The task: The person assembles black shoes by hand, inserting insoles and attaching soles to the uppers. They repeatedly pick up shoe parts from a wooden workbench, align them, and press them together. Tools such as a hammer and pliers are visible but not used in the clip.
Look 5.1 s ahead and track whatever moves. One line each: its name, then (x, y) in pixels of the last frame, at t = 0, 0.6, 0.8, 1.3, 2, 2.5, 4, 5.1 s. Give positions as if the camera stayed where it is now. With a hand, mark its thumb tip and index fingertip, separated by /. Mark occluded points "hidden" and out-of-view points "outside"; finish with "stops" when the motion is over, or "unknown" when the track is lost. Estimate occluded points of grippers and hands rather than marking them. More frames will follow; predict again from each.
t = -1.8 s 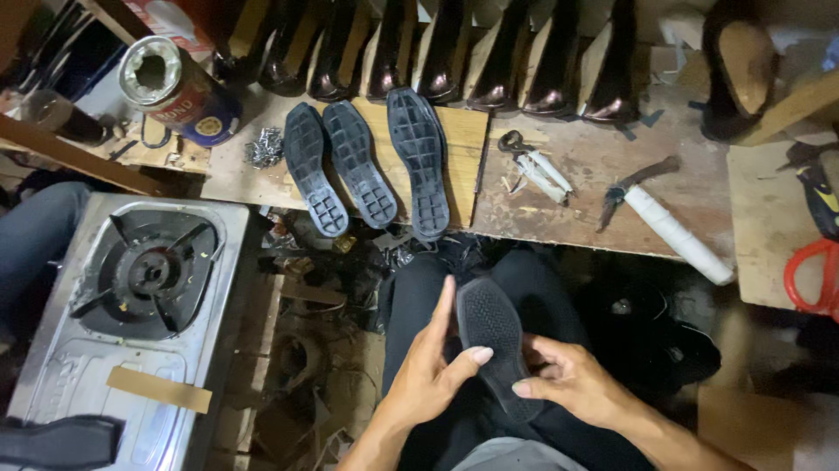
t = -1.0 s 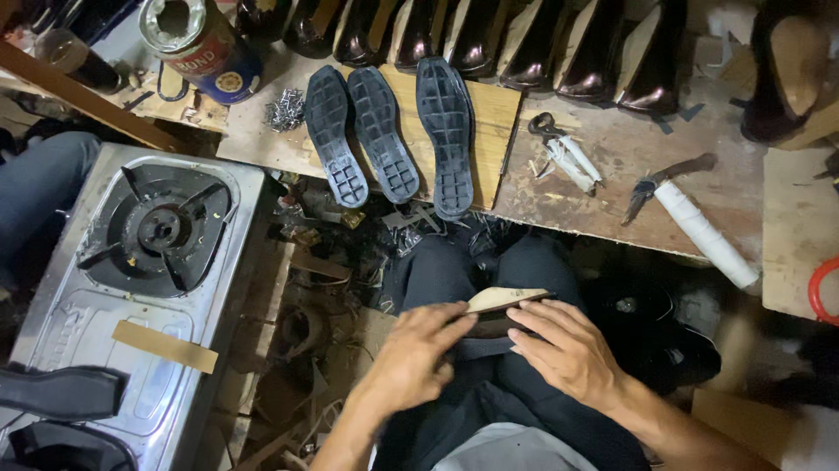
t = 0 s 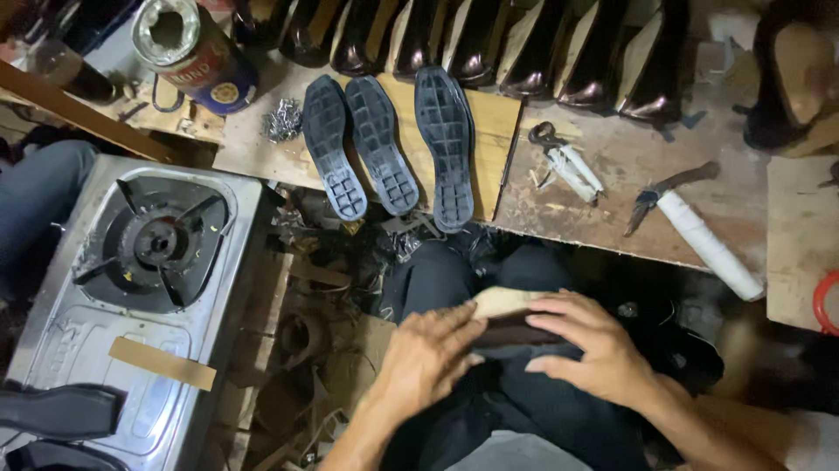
glossy dark shoe on a last with black sole: (509, 324) (499, 317) (503, 318) (507, 321) (494, 324) (482, 325) (516, 327) (543, 355)
left hand: (474, 367)/(479, 327) (471, 341)/(471, 299) (474, 344)/(476, 303) (476, 355)/(479, 315) (468, 360)/(470, 311) (459, 354)/(457, 312) (513, 352)/(512, 302) (522, 409)/(528, 363)
right hand: (539, 359)/(537, 317) (533, 345)/(538, 315) (535, 345)/(546, 324) (541, 350)/(550, 319) (522, 352)/(517, 311) (496, 346)/(498, 310) (519, 354)/(526, 332) (530, 393)/(541, 377)

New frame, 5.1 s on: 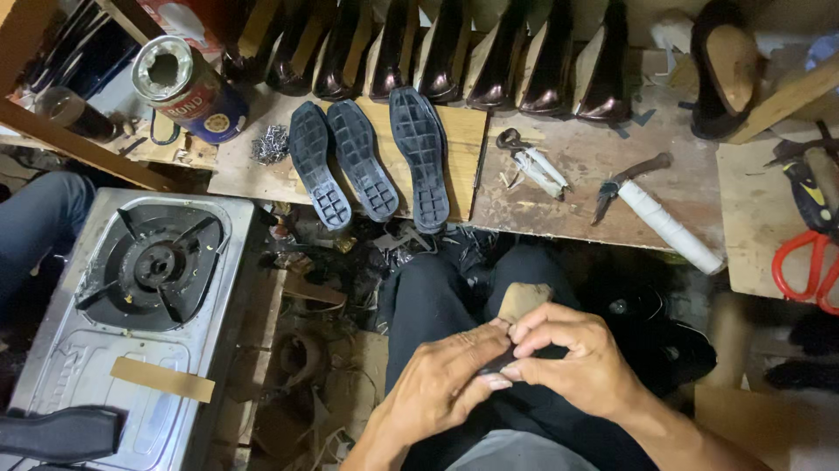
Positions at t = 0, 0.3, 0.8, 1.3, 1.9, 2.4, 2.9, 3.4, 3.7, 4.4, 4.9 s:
glossy dark shoe on a last with black sole: (519, 335) (508, 333) (481, 381) (493, 376) (501, 392) (499, 392) (495, 384) (507, 357) (510, 392) (516, 403) (543, 342)
cobbler's hammer with white handle: (654, 215) (654, 215) (653, 212) (606, 344) (587, 404) (588, 388) (579, 339) (621, 386) (625, 419) (640, 401) (644, 399)
left hand: (501, 384)/(503, 341) (483, 363)/(487, 336) (451, 292)/(469, 286) (467, 284)/(485, 288) (488, 290)/(496, 304) (506, 309)/(497, 308) (529, 345)/(495, 314) (541, 377)/(523, 320) (532, 418)/(534, 361) (538, 440)/(546, 337) (535, 412)/(545, 370)
right hand: (511, 374)/(520, 357) (520, 360)/(523, 340) (638, 219)/(652, 199) (598, 311)/(600, 275) (547, 384)/(544, 364) (547, 361)/(542, 350) (530, 314)/(526, 316) (585, 386)/(576, 353) (593, 427)/(582, 390) (592, 393)/(577, 361) (592, 373)/(598, 330)

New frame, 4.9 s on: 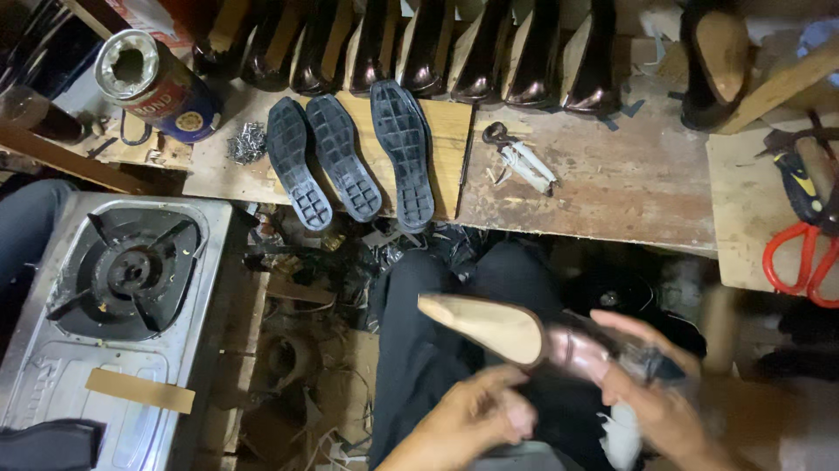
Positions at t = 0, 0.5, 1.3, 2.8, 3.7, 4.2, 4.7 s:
glossy dark shoe on a last with black sole: (531, 338) (475, 324) (476, 327) (500, 386) (496, 373) (496, 382) (492, 438)
cobbler's hammer with white handle: (632, 392) (602, 453) (578, 397) (583, 371) (593, 330) (621, 397) (618, 440)
left hand: (522, 411)/(532, 367) (463, 327)/(509, 341) (473, 340)/(499, 352) (497, 329)/(491, 317) (508, 351)/(492, 323) (516, 410)/(497, 350) outside/(496, 413)
right hand: (581, 368)/(586, 324) (548, 436)/(547, 400) (535, 377)/(534, 363) (544, 346)/(536, 337) (539, 330)/(531, 324) (583, 399)/(564, 370) (589, 456)/(562, 422)

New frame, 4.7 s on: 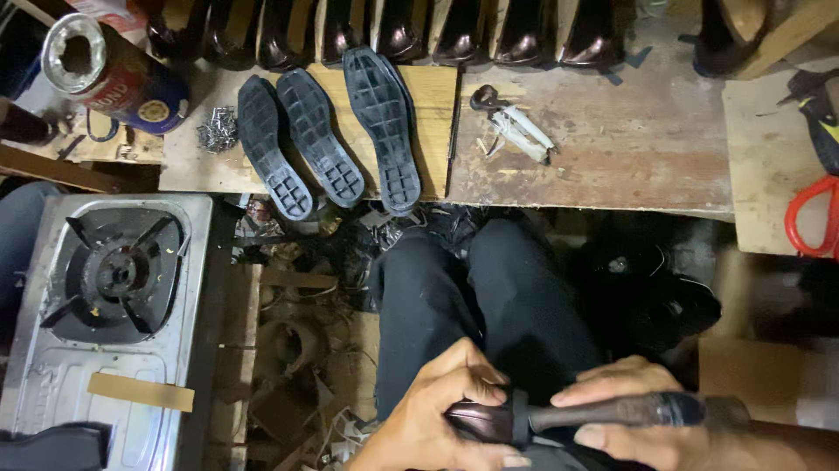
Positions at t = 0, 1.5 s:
glossy dark shoe on a last with black sole: (490, 424) (482, 308)
cobbler's hammer with white handle: (627, 419) (600, 365)
left hand: (513, 461)/(494, 398) (484, 339)/(470, 305)
right hand: (595, 436)/(566, 401) (564, 342)/(546, 328)

